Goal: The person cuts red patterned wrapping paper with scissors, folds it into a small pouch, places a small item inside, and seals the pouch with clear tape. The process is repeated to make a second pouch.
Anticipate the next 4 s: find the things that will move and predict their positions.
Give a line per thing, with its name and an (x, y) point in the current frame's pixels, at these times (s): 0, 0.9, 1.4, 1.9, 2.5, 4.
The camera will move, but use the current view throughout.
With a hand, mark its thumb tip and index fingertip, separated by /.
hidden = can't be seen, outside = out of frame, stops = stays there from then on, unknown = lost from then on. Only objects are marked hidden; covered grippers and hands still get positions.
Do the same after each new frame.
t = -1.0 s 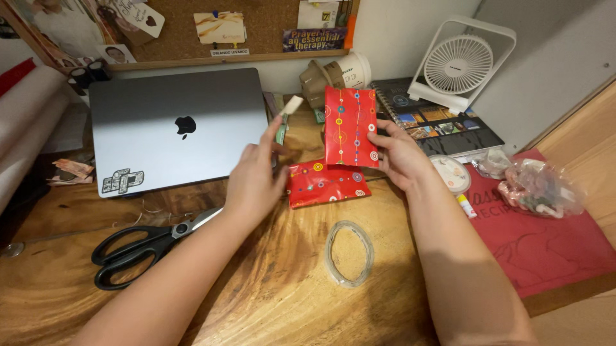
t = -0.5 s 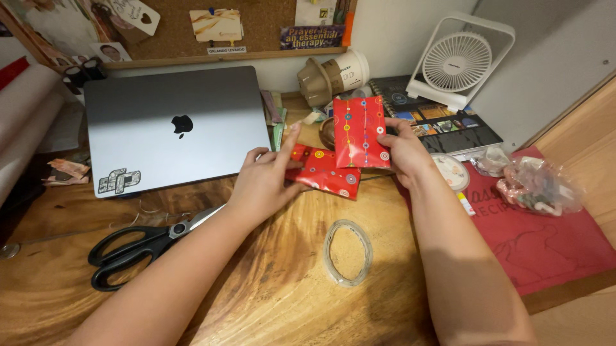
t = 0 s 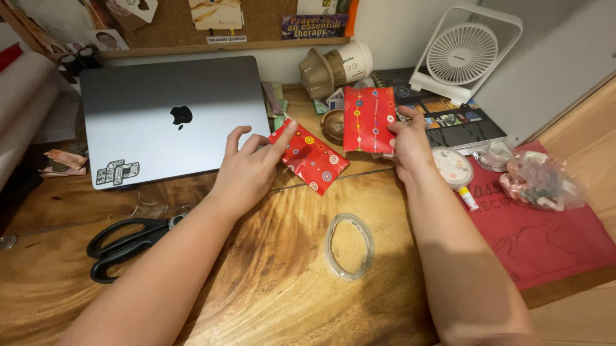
red patterned paper pouch: (370, 121) (358, 123) (358, 135) stops
strip of clear tape: (285, 110) (277, 122) (301, 113) (236, 70) (264, 165) (264, 159)
left hand: (270, 161)/(290, 120) (276, 175)/(277, 123) (291, 166)/(286, 116) (241, 147)/(226, 104) (271, 217)/(260, 183) (188, 227)/(193, 212)
right hand: (393, 125)/(401, 109) (380, 118)/(388, 92) (389, 121)/(396, 95) (350, 300)/(341, 283) (456, 247)/(456, 238) (259, 182)/(266, 172)

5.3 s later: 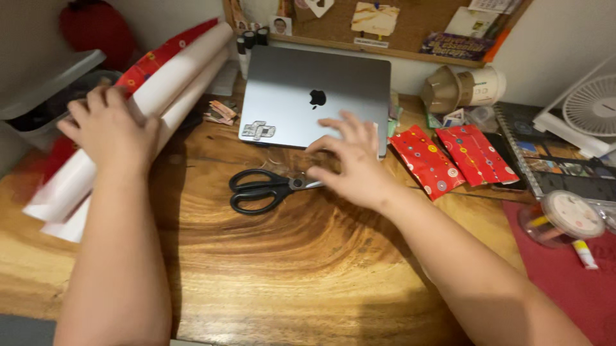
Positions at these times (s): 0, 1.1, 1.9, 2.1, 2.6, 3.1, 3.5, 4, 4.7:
red patterned wrapping paper sheet: (135, 113) (415, 171) (428, 199) (427, 213) (442, 189) (445, 163) (452, 157) (436, 141) (454, 134)
strip of clear tape: (374, 135) hidden hidden (400, 129) hidden hidden hidden hidden hidden
left hand: (149, 116)/(118, 94) (358, 149)/(358, 152) (369, 156)/(375, 164) (368, 147)/(381, 146) (389, 167)/(391, 176) (389, 162)/(389, 167) (393, 169)/(391, 178) (378, 156)/(382, 158) (385, 177)/(385, 145)
right hand: (312, 176)/(314, 157) (423, 146)/(402, 144) (459, 172)/(445, 167) (452, 165)/(451, 169) (478, 149)/(484, 151) (492, 154)/(465, 153) (462, 157)/(455, 150) (439, 176)/(431, 163) (449, 169)/(452, 142)

